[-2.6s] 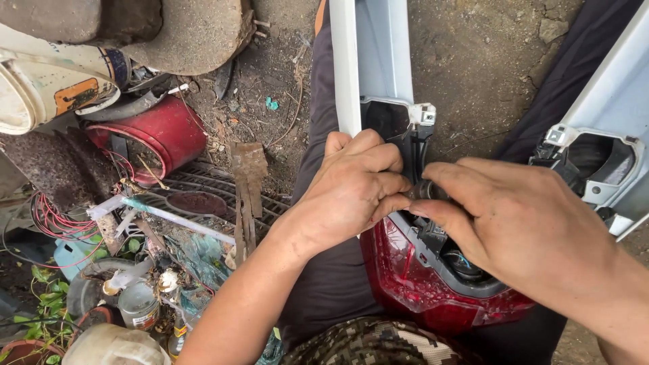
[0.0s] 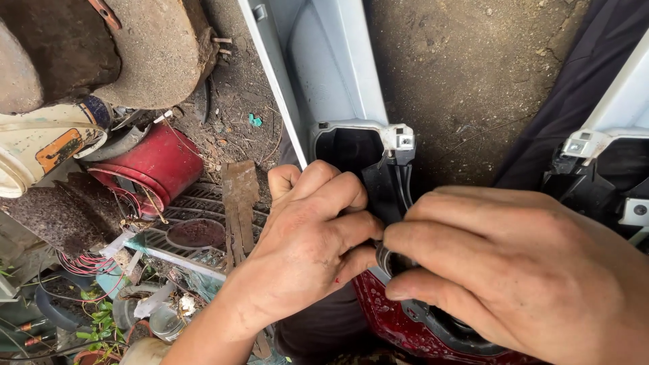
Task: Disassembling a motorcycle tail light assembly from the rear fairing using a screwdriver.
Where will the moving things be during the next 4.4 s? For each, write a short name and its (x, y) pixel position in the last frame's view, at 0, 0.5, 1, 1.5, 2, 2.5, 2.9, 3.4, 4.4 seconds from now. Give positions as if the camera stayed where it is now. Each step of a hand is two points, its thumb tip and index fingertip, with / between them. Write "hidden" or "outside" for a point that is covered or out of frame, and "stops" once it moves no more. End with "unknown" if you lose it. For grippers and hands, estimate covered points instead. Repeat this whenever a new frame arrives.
black-handled screwdriver: (393, 260) (422, 238) (401, 265) (399, 241) (406, 247) (414, 252) (435, 232) (429, 245) (433, 237)
left hand: (379, 257)/(374, 247) (381, 255)/(387, 240) (373, 250)/(375, 248) (379, 254)/(376, 238) (376, 264)/(377, 240) (353, 211)/(355, 211) (356, 227)/(356, 227) (362, 224)/(357, 229) (383, 262)/(388, 229)

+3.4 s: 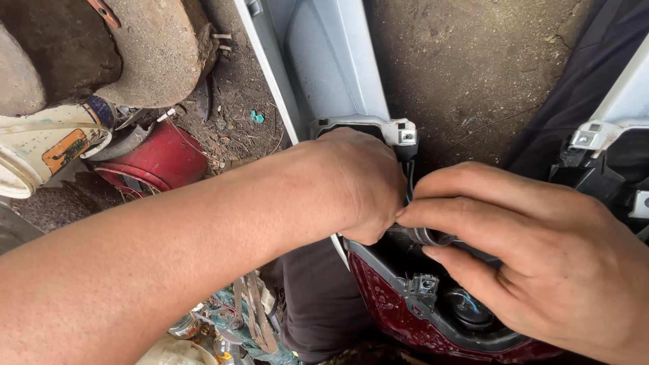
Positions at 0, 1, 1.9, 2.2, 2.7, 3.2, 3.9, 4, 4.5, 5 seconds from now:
black-handled screwdriver: (426, 235) (429, 227) hidden hidden outside outside outside outside outside outside
small dark screws: hidden hidden hidden hidden hidden hidden outside outside (450, 343) (459, 338)
left hand: (361, 219)/(357, 224) (383, 256)/(387, 223) (364, 220)/(366, 218) (367, 189)/(370, 181) (364, 193)/(361, 177) (404, 255)/(416, 219) (446, 347)/outside (471, 351)/outside (441, 334)/(441, 326) (442, 317)/(471, 304)
right hand: (438, 267)/(404, 223) (424, 261)/(416, 213) unknown

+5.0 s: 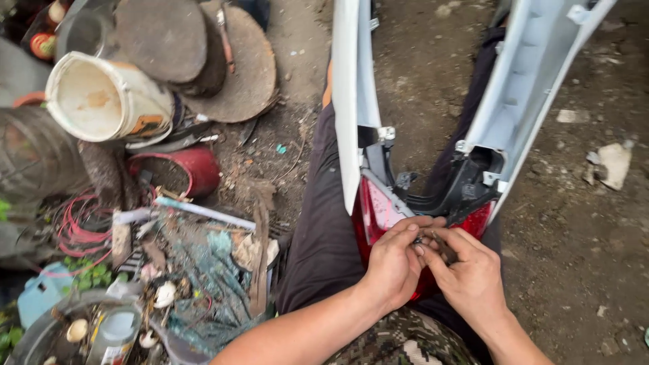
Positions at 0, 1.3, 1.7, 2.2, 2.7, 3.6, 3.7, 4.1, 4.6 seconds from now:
black-handled screwdriver: (442, 248) (495, 272) (533, 273) (513, 242) (457, 198) (338, 108) stops
white rear fairing with red tail light: (428, 206) (428, 206) (428, 206) (428, 206) (428, 206) (427, 190) (425, 190) stops
small dark screws: (422, 239) hidden (579, 292) hidden hidden hidden hidden hidden hidden
left hand: (413, 230)/(428, 221) (503, 271)/(524, 271) (548, 275)/(574, 276) (528, 245)/(554, 244) (457, 218)/(483, 214) (376, 127)/(336, 110) (373, 133)/(330, 108) (354, 137)/(329, 103) (354, 139)/(330, 107)
right hand: (423, 253)/(428, 237) (523, 293)/(532, 265) (560, 296)/(568, 290) unknown

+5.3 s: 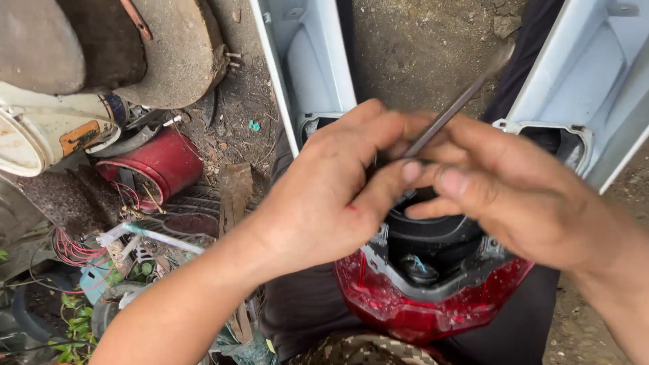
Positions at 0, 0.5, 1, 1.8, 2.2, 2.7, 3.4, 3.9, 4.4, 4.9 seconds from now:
black-handled screwdriver: (431, 134) (390, 194) (381, 207) (382, 207) (382, 212) (374, 210) (385, 215) (396, 220) (376, 208) (382, 214)
white rear fairing with red tail light: (431, 241) (431, 241) (417, 239) (417, 238) (411, 233) (397, 240) (394, 225) (392, 238) (394, 234) (399, 235)
left hand: (408, 170)/(434, 136) (314, 211)/(326, 170) (365, 250)/(324, 181) (349, 234)/(310, 166) (338, 217)/(292, 163) (329, 217)/(287, 164) (318, 141)/(278, 92) (316, 145)/(276, 95) (314, 144)/(277, 95) (319, 149)/(276, 96)
right hand: (447, 181)/(397, 130) (409, 198)/(398, 202) (397, 213)/(383, 216) (397, 213)/(387, 229) (399, 217)/(403, 243) (394, 221)/(394, 212) (395, 220)/(407, 253) (407, 238)/(417, 247) (400, 222)/(407, 216) (395, 213)/(392, 251)

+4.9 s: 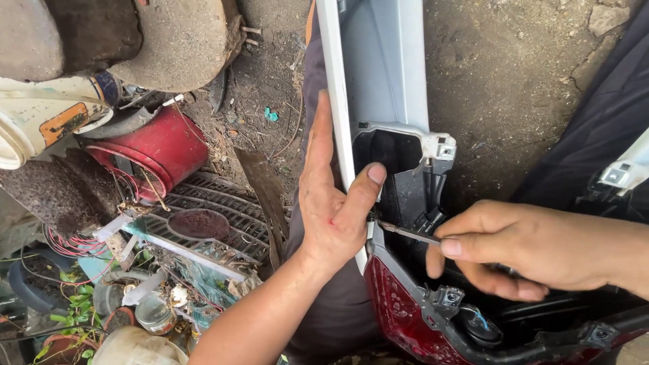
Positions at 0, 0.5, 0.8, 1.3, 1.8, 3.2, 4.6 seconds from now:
black-handled screwdriver: (428, 239) (441, 234) (439, 234) (437, 224) (439, 228) (450, 224) (446, 217)
white rear fairing with red tail light: (489, 304) (490, 295) (488, 295) (489, 291) (493, 295) (495, 292) (504, 284)
left hand: (376, 173)/(327, 102) (378, 173)/(327, 103) (375, 174)/(324, 101) (376, 172)/(323, 101) (380, 174)/(328, 102) (382, 173)/(326, 103) (386, 197)/(317, 124)
right hand: (447, 243)/(436, 281) (471, 241)/(456, 258) (459, 246)/(459, 250) (460, 233)/(459, 234) (459, 234)/(461, 239) (476, 233)/(477, 236) (478, 226)/(467, 216)

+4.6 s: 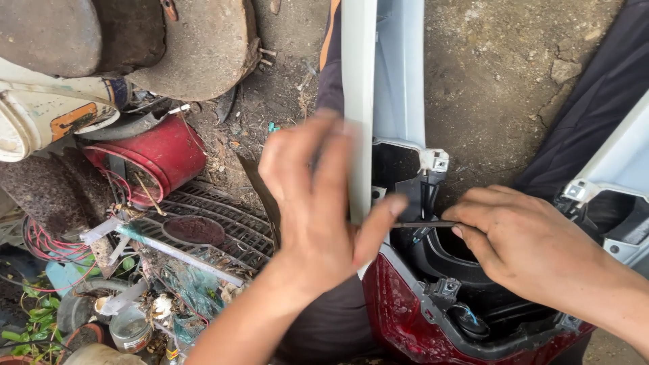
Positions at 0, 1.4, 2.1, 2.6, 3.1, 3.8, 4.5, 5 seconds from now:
black-handled screwdriver: (438, 224) (579, 237) (631, 340) hidden hidden (560, 239) (513, 249) (506, 248)
white rear fairing with red tail light: (479, 292) (479, 292) (479, 292) (479, 292) (479, 292) (479, 292) (469, 285) (467, 281)
left hand: (403, 191)/(351, 126) (392, 195)/(406, 210) outside outside unknown
right hand: (466, 231)/(455, 224) (550, 248)/(553, 231) outside/(624, 331) outside unknown

